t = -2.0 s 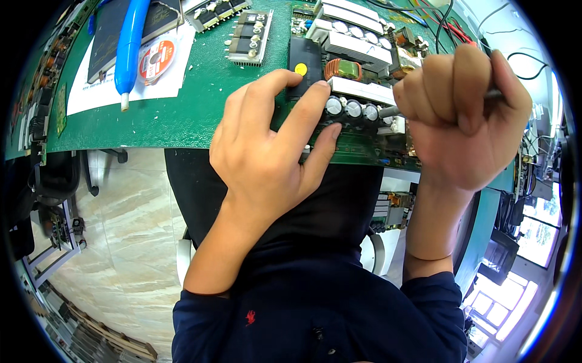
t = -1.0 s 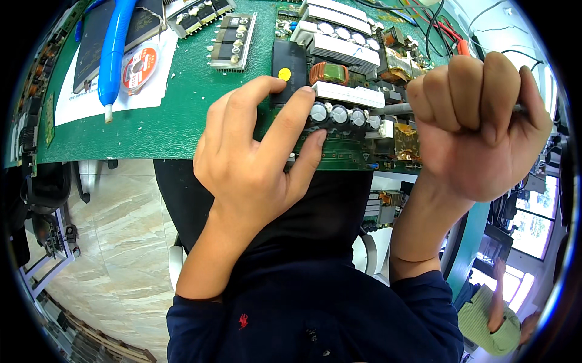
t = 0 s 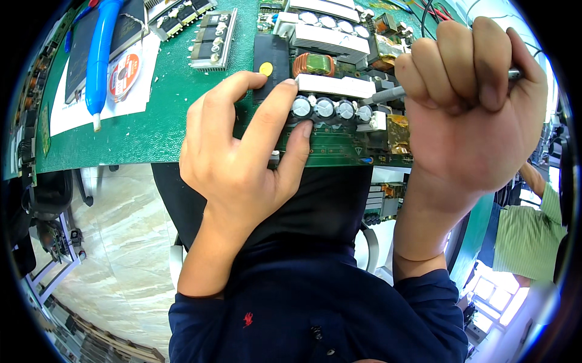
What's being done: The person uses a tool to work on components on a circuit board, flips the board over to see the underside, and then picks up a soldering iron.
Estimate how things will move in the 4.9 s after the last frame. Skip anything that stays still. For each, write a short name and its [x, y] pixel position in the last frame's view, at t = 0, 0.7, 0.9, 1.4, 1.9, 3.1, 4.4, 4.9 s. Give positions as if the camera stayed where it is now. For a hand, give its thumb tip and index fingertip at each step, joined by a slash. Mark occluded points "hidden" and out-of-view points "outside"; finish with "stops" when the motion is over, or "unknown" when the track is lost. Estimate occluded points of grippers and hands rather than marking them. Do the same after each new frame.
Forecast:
gray metal prying tool: [398, 92] [405, 93] [404, 95] [395, 98] [382, 89] [395, 88] [407, 97] [396, 99]
right hand: [496, 33]/[499, 103] [506, 41]/[509, 117] [508, 41]/[511, 120] [525, 63]/[503, 133] unknown

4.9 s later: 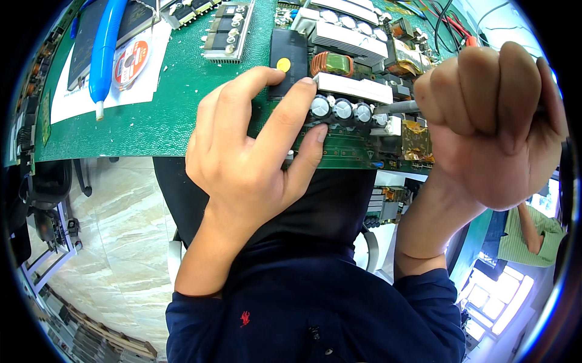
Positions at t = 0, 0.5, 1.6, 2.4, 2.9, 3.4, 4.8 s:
gray metal prying tool: [413, 106] [409, 102] [383, 91] [471, 141] [438, 139] [434, 128] [434, 142]
left hand: [302, 119]/[304, 82] [305, 117]/[303, 81] [306, 121]/[304, 85] [317, 128]/[298, 83] [313, 131]/[290, 82] [318, 133]/[292, 85] [322, 134]/[294, 84]
right hand: [537, 68]/[514, 150] [533, 59]/[506, 143] outside/[428, 32] unknown

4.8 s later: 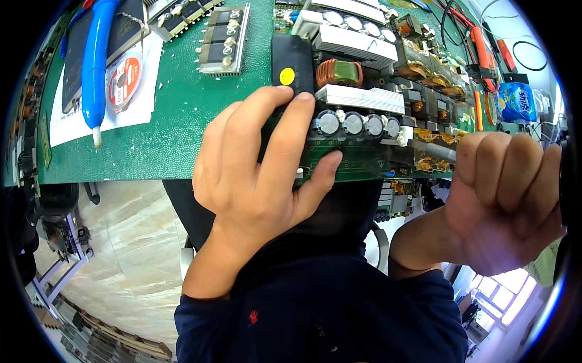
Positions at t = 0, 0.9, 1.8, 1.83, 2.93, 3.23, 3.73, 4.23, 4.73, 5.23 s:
gray metal prying tool: [447, 153] hidden [390, 164] [387, 168] [471, 196] [476, 201] [499, 186] [498, 139] [492, 126] [492, 126]
orange-handled screwdriver: [479, 120] [479, 120] [479, 120] [479, 120] [479, 120] [479, 120] [479, 120] [479, 120] [491, 121] [491, 160]
left hand: [332, 145]/[300, 95] [330, 142]/[300, 95] [334, 143]/[305, 95] [333, 143]/[304, 96] [295, 184]/[312, 165] [289, 180]/[299, 173] [197, 117]/[196, 87] [270, 157]/[243, 111] [294, 154]/[260, 98] [291, 143]/[282, 98]

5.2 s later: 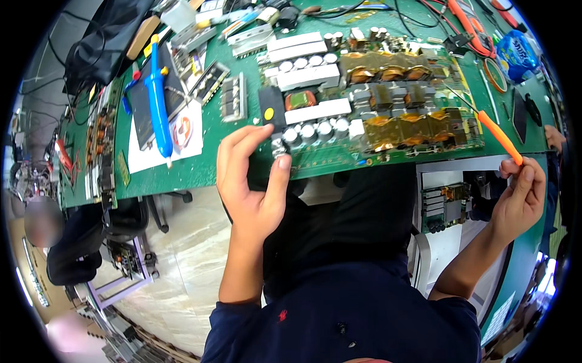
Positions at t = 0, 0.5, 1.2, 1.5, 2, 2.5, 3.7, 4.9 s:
large green circuit board: [371, 100] [371, 100] [371, 100] [374, 99] [379, 120] [388, 124] [408, 169] [391, 118]
orange-handled screwdriver: [488, 124] [444, 102] [484, 87] stops
left hand: [285, 156]/[269, 128] [299, 142]/[283, 128] [289, 183]/[287, 166] [294, 182]/[293, 169] [291, 202]/[298, 199] [283, 223]/[272, 222] [185, 224]/[147, 200] [256, 83]/[269, 98]
right hand: [527, 167]/[522, 153] [502, 147]/[496, 131] [484, 133]/[489, 111] [438, 161]/[459, 113] [453, 157]/[466, 137] [475, 137]/[493, 114] [508, 192]/[517, 164] [467, 49]/[458, 76]

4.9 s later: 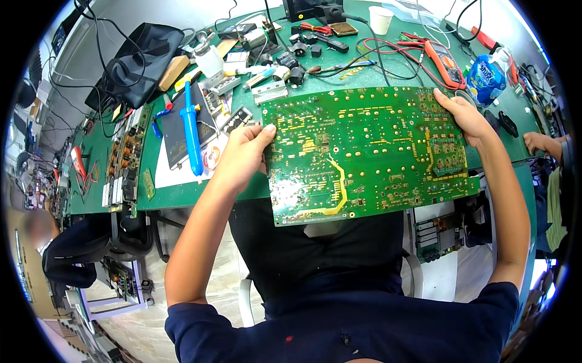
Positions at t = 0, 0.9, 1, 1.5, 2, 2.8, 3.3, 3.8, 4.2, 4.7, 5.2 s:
large green circuit board: [375, 152] [374, 152] [375, 152] [373, 154] [373, 147] [364, 144] [363, 142] [364, 139] [364, 138] [364, 141] [377, 158]
left hand: [274, 125]/[282, 137] [289, 131]/[284, 141] [289, 134]/[281, 137] [317, 226]/[281, 168] [326, 217]/[292, 165] [314, 147]/[288, 117] [313, 148]/[288, 121] [309, 153]/[284, 121] [303, 151]/[284, 121] [329, 168]/[302, 122] [320, 144]/[284, 115]
right hand: [433, 87]/[429, 112] [421, 94]/[430, 114] [420, 91]/[430, 109] [418, 73]/[412, 79] [435, 122]/[432, 96] [448, 199]/[476, 164] [460, 190]/[478, 170] [451, 201]/[472, 148] [455, 191]/[482, 142] [456, 197]/[480, 145] [456, 199]/[479, 147]

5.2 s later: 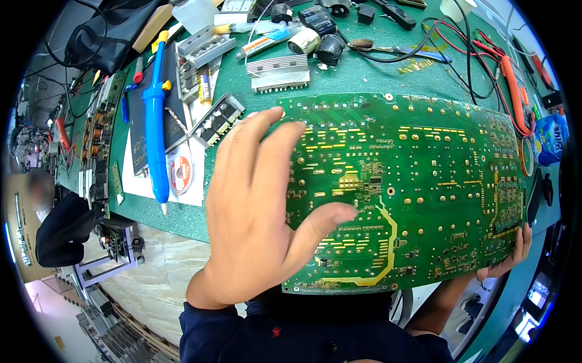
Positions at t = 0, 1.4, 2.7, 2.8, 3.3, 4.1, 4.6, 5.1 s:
large green circuit board: [413, 193] [410, 189] [410, 202] [411, 206] [413, 209] [425, 192] [434, 178] [432, 177]
left hand: [352, 210]/[299, 132] [383, 212]/[368, 125] [355, 277]/[341, 211] [351, 286]/[337, 218] [337, 290]/[331, 223] [337, 227]/[323, 186] [310, 176]/[312, 165] [284, 242]/[277, 182]
right hand: [477, 287]/[524, 230] [469, 287]/[513, 226] [469, 304]/[516, 249] [469, 304]/[515, 250] [472, 301]/[515, 246] [465, 274]/[502, 229] [470, 250]/[498, 220] unknown

